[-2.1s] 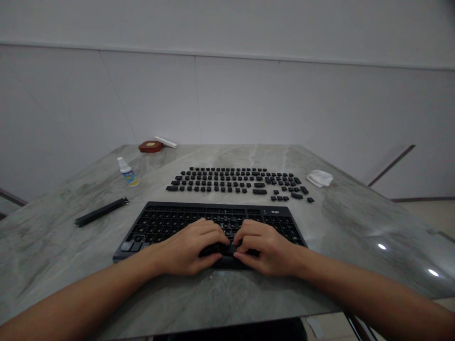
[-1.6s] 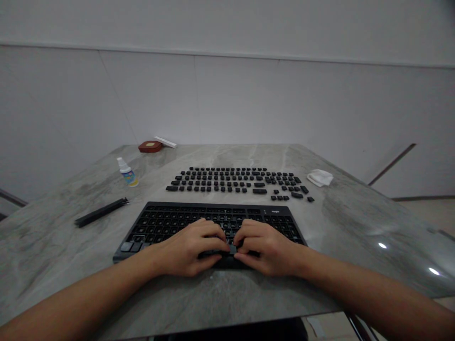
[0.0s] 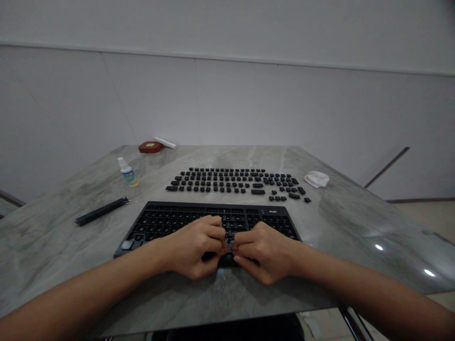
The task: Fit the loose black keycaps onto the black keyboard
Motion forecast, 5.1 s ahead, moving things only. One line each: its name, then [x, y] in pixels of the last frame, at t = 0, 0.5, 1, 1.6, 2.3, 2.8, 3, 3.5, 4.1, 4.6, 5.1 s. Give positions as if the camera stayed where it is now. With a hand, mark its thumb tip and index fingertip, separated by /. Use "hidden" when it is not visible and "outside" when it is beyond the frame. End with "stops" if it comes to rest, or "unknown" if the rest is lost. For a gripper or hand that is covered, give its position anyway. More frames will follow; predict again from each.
small black keycap: [230, 248] [229, 249] [223, 240] stops
small black keycap: [272, 198] [272, 198] [272, 198] [272, 198] [277, 198] [272, 198] [270, 200] [261, 204] [246, 216] [232, 231] [228, 231]
left hand: [219, 256]/[221, 266] [219, 258]/[220, 266] [221, 270]/[231, 254] [222, 264]/[230, 252] [223, 262]/[229, 249] [222, 255]/[229, 245] [217, 252]/[225, 243] [213, 256]/[230, 241] [216, 254]/[227, 235] stops
right hand: [237, 259]/[242, 264] [237, 260]/[242, 266] [289, 187]/[297, 201] [272, 199]/[268, 200] [280, 198]/[277, 202] [273, 197]/[271, 199] [271, 199]/[269, 202] [262, 204]/[260, 206] [251, 220]/[243, 219] [242, 233]/[230, 233] [238, 236]/[226, 235]

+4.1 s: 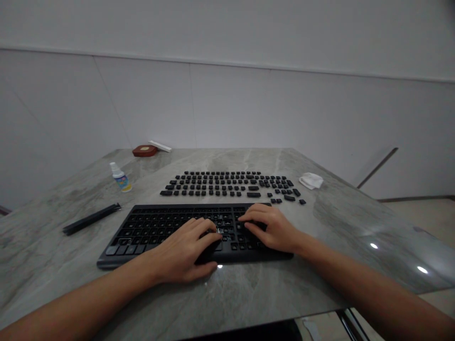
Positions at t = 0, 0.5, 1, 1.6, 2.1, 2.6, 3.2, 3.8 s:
small black keycap: [242, 221] [227, 236] [223, 236] [233, 237] [232, 240] stops
right hand: [247, 223]/[239, 223] [238, 237]/[226, 238] [235, 240]/[222, 239] [242, 235]/[233, 239] [239, 242]/[230, 241] stops

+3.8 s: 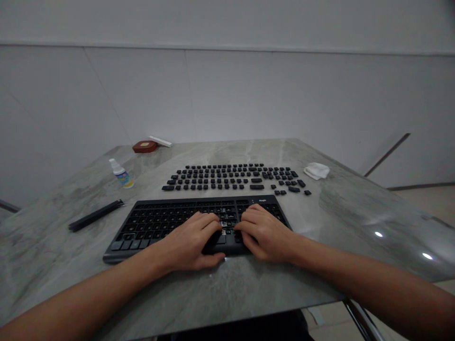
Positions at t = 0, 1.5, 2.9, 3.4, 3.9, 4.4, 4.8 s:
left hand: [220, 254]/[222, 235] [222, 253]/[226, 236] [220, 255]/[238, 244] [219, 255]/[238, 244] [220, 255]/[239, 241] [220, 255]/[237, 237] [224, 254]/[240, 241]
right hand: [243, 233]/[236, 235] [242, 243]/[241, 243] [245, 241]/[248, 247] [245, 241]/[247, 247] [245, 241]/[246, 247] [244, 241]/[245, 247] [243, 245]/[248, 252]

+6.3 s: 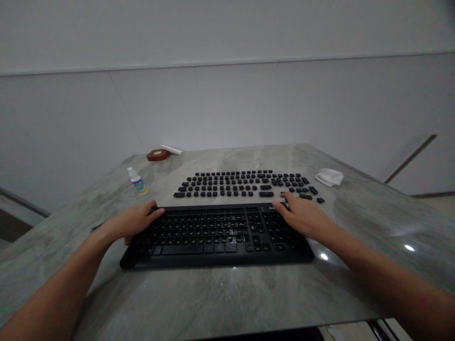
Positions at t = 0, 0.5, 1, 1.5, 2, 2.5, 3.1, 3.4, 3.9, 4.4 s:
black keyboard: [217, 233] [257, 243] stops
left hand: [162, 209]/[157, 214] [184, 220]/[185, 217] [170, 253]/[168, 260] [169, 255]/[167, 264] [171, 256]/[168, 264] [170, 257]/[169, 264] [170, 254]/[169, 261] [179, 251]/[179, 258] [179, 251]/[179, 262] [177, 251]/[174, 263]
right hand: [274, 200]/[281, 199] [303, 200]/[315, 199] [197, 261]/[197, 255] [187, 267]/[186, 258] [188, 267]/[185, 259] [189, 262]/[188, 256] [194, 254]/[181, 260] [202, 244]/[190, 256] stops

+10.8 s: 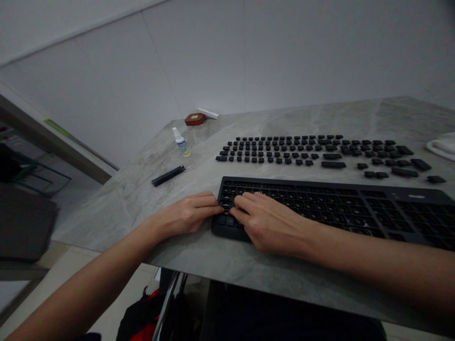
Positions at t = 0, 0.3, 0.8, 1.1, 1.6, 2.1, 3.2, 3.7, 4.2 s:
black keyboard: [334, 215] [334, 215] [334, 215] [334, 215] [334, 215] [334, 215] [311, 214] [321, 222] [331, 229]
left hand: [210, 210]/[226, 215] [211, 211]/[226, 215] [211, 212]/[223, 216] [211, 212]/[223, 216] [207, 213]/[225, 215] [207, 211]/[224, 215] [222, 218]/[228, 182] unknown
right hand: [243, 220]/[235, 219] [243, 222]/[234, 219] [249, 215]/[238, 218] [248, 213]/[237, 216] [248, 215]/[237, 217] [247, 221]/[237, 221] [356, 168]/[340, 170] [364, 167]/[360, 174] [364, 181]/[357, 189]

